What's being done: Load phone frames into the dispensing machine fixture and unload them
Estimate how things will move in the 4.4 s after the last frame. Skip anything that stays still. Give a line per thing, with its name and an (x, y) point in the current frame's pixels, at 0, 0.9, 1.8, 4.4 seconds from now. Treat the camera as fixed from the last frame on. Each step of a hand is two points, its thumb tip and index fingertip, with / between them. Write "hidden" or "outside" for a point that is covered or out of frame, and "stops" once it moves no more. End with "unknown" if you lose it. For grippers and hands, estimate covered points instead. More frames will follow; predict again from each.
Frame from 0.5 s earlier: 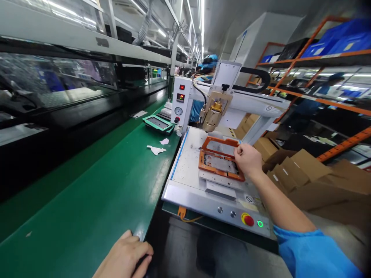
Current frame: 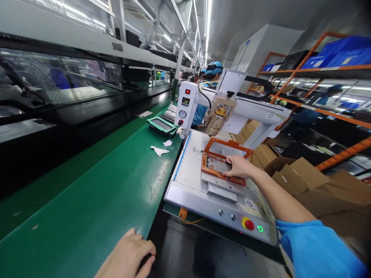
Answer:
grey metal phone frame: (220, 165) (157, 247) (160, 251) (46, 172)
left hand: (150, 253)/(153, 261) outside/(150, 224) outside/(142, 226) (29, 277)/outside
right hand: (223, 172)/(231, 164) (173, 257)/(180, 243) (191, 256)/(200, 241) outside/(147, 267)

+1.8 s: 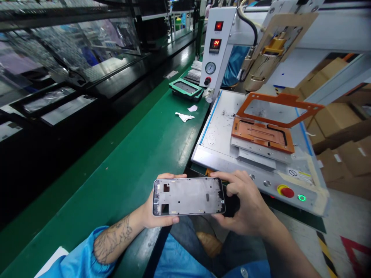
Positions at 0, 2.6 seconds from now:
grey metal phone frame: (188, 196) (100, 135)
left hand: (177, 222)/(173, 178) (112, 193)/(86, 170)
right hand: (217, 205)/(228, 197) (186, 212)/(180, 204)

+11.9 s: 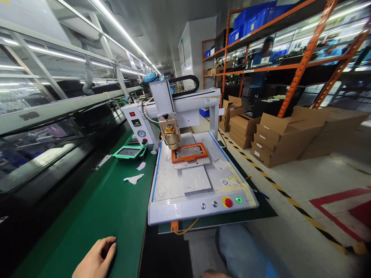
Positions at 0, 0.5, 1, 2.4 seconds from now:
grey metal phone frame: (189, 151) (189, 151) (189, 151) (180, 162)

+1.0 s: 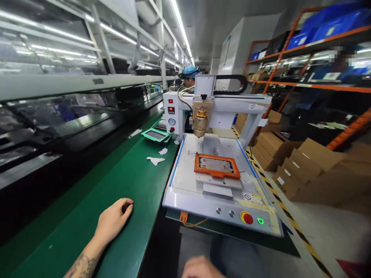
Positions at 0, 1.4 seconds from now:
right hand: (192, 267)/(189, 263) (214, 168)/(215, 154)

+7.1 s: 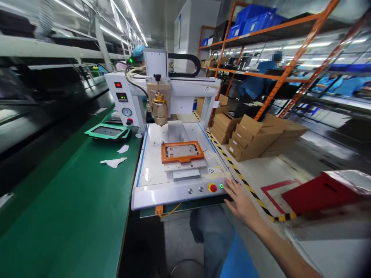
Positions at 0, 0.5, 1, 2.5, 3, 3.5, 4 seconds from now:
right hand: (227, 196)/(222, 185) (205, 238)/(197, 234) (177, 277)/(170, 275) outside/(172, 269) stops

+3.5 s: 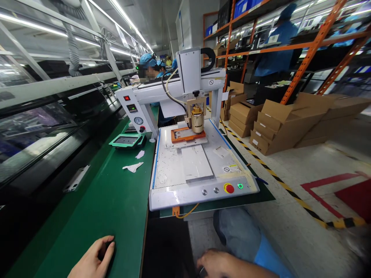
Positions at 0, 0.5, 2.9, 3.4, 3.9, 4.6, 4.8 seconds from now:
grey metal phone frame: (186, 134) (186, 134) (186, 134) (186, 134) (186, 134) (186, 134) (190, 151)
right hand: outside/(196, 271) outside/(196, 270) (220, 239)/(217, 232) unknown

